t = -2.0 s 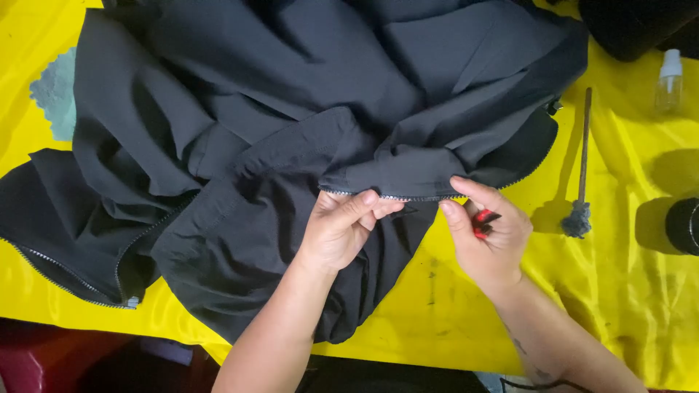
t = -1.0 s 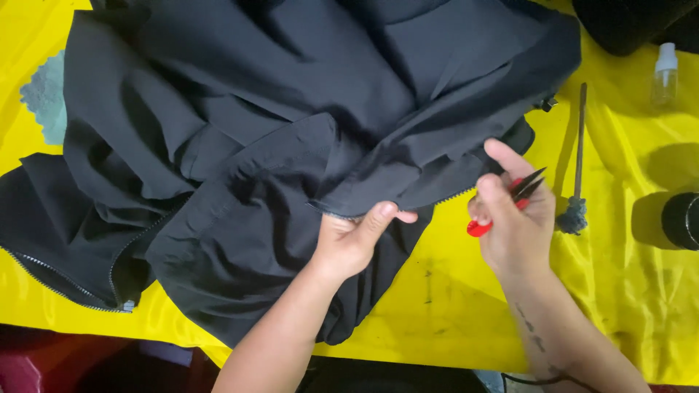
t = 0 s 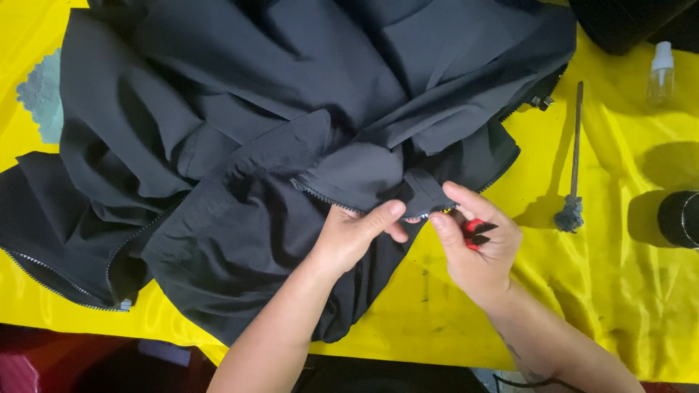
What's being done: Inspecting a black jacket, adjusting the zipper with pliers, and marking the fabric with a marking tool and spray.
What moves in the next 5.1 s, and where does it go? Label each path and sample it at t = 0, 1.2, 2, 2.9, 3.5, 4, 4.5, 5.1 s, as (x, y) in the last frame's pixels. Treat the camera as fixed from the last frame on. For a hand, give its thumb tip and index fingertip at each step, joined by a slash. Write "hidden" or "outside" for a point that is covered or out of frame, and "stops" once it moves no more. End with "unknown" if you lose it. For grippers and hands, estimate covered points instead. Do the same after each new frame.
red-handled thread snips: (473, 233) (505, 211) (470, 233) (500, 212) (545, 193) (569, 191) (571, 189) (574, 187)
left hand: (396, 208)/(402, 208) (333, 170)/(368, 165) (362, 185)/(371, 168) (334, 204)/(347, 170) (353, 195)/(347, 178) (371, 211)/(376, 212) (366, 210)/(371, 209) (374, 215)/(373, 208)
right hand: (438, 218)/(446, 191) (467, 193)/(482, 164) (429, 212)/(436, 188) (499, 180)/(497, 164) (501, 177)/(502, 178) (527, 170)/(525, 174) (529, 167)/(531, 171) (534, 162)/(536, 166)

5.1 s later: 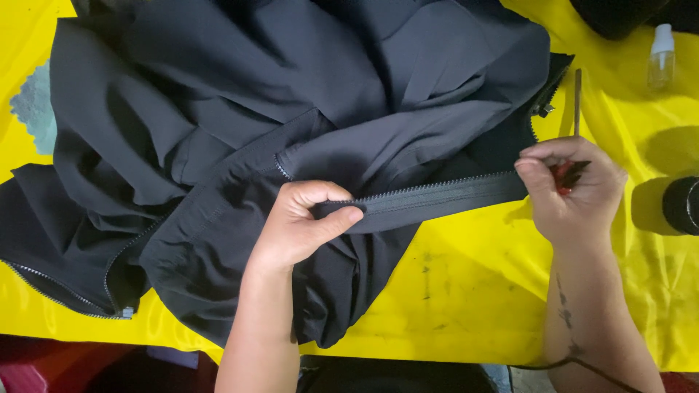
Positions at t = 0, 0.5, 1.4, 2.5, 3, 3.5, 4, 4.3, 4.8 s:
black zippered jacket: (281, 153) (281, 154) (286, 149) (277, 145) (280, 143) (282, 145) (279, 147) (266, 146) (259, 147)
red-handled thread snips: (565, 177) (561, 176) (509, 189) (561, 170) (559, 175) (561, 175) (535, 172) (530, 159) (552, 188)
left hand: (362, 213)/(361, 206) (362, 213)/(362, 202) (442, 226)/(450, 178) (360, 162)/(361, 162) (360, 155)/(359, 159) (359, 146)/(360, 158) (265, 134)/(268, 147) (199, 134)/(219, 141) (148, 133)/(163, 148)
right hand: (524, 153)/(526, 157) (522, 153)/(524, 158) (472, 164)/(476, 161) (515, 165)/(516, 175) (522, 158)/(526, 165) (512, 178)/(520, 164) (498, 169)/(507, 147) (502, 150)/(508, 143) (536, 175)/(514, 169)

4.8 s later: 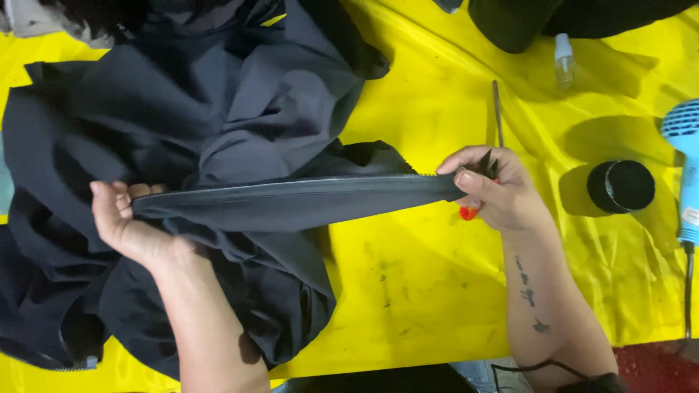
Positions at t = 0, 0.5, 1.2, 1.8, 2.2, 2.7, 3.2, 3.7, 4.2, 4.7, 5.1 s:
black zippered jacket: (204, 182) (206, 176) (217, 174) (217, 179) (218, 181) (215, 178) (215, 176) (212, 177) stops
red-handled thread snips: (477, 186) (496, 188) (443, 208) (436, 231) (415, 243) (404, 247) (400, 248) (395, 253) (403, 248) (410, 245) (472, 217)
left hand: (101, 182)/(117, 194) (103, 185)/(114, 185) (387, 223)/(390, 215) (368, 196)/(370, 190) (368, 204)/(375, 197) (357, 214)/(367, 211) (354, 220)/(367, 216) (350, 220)/(366, 216) (359, 215)/(367, 211) (361, 216)/(372, 213) (347, 205)/(350, 204)
right hand: (460, 176)/(445, 173) (472, 193)/(463, 152) (411, 200)/(417, 180) (447, 217)/(430, 186) (411, 223)/(383, 226) (392, 236)/(373, 243) (386, 236)/(368, 245) (374, 238)/(368, 249) (387, 234)/(380, 240) (408, 231)/(386, 233) (492, 193)/(462, 198)

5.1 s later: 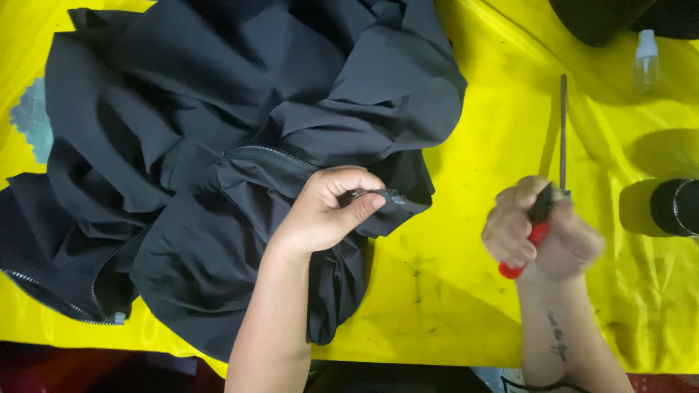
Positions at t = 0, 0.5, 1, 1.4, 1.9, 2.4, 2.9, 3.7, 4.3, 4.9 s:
red-handled thread snips: (531, 231) (436, 227) (433, 224) (435, 225) (434, 225) (435, 222) (457, 216) (488, 217) (521, 211) (528, 207)
left hand: (387, 199)/(390, 199) (396, 205)/(403, 199) (403, 204)/(410, 209) (404, 207)/(408, 214) (405, 209)/(409, 216) (403, 210)/(407, 216) (399, 206)/(403, 203) (370, 176)/(379, 170) (370, 185)/(374, 177) (373, 192)/(375, 206)
right hand: (560, 208)/(523, 209) (407, 237)/(405, 203) (408, 227)/(410, 204) (407, 229)/(412, 205) (409, 230)/(413, 210) (409, 225)/(412, 205) (429, 216)/(438, 193) (453, 225)/(448, 210) (482, 207)/(479, 212) (494, 196)/(484, 200)

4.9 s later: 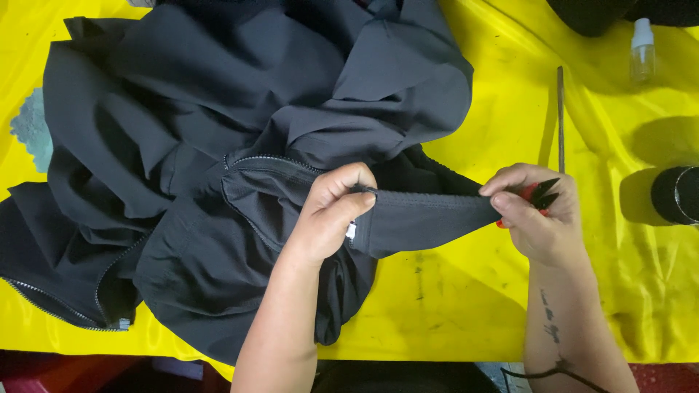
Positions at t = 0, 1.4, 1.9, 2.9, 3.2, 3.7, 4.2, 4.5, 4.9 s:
red-handled thread snips: (529, 200) (520, 202) (514, 200) (490, 197) (509, 197) (433, 222) (437, 222) (436, 221) (440, 227)
left hand: (372, 190)/(375, 203) (352, 203)/(352, 215) (357, 201)/(356, 210) (385, 199)/(397, 190) (387, 183)/(396, 176) (388, 190)/(394, 182) (390, 198)/(396, 190) stops
right hand: (495, 190)/(484, 194) (488, 196)/(479, 190) (479, 194)/(471, 187) (453, 183)/(453, 176) (488, 197)/(495, 167) (408, 223)/(418, 200) (410, 220)/(416, 201) (410, 220)/(413, 204) (411, 220)/(410, 210)

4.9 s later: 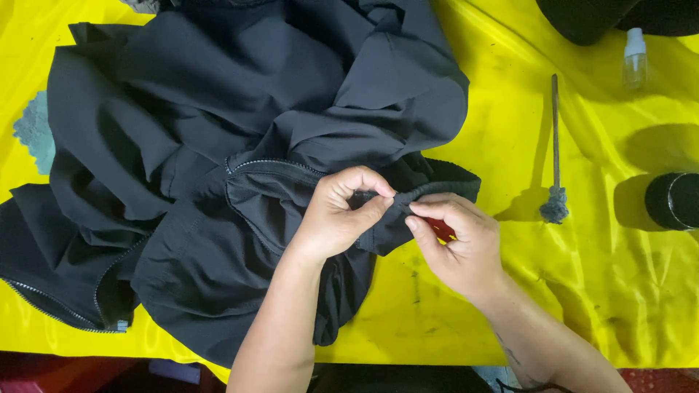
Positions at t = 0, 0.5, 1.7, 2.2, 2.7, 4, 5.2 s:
red-handled thread snips: (437, 226) (440, 219) (451, 214) (457, 217) (472, 205) (478, 215) (463, 224)
left hand: (389, 199)/(395, 191) (370, 180)/(392, 171) (374, 197)/(398, 187) (368, 192)/(388, 199) (394, 205)/(398, 190) (398, 203)/(401, 190) (337, 180)/(326, 169)
right hand: (408, 219)/(408, 209) (415, 212)/(417, 203) (422, 206)/(426, 192) (421, 204)/(425, 190) (428, 195)/(435, 175) (440, 198)/(439, 197) (425, 213)/(418, 200)

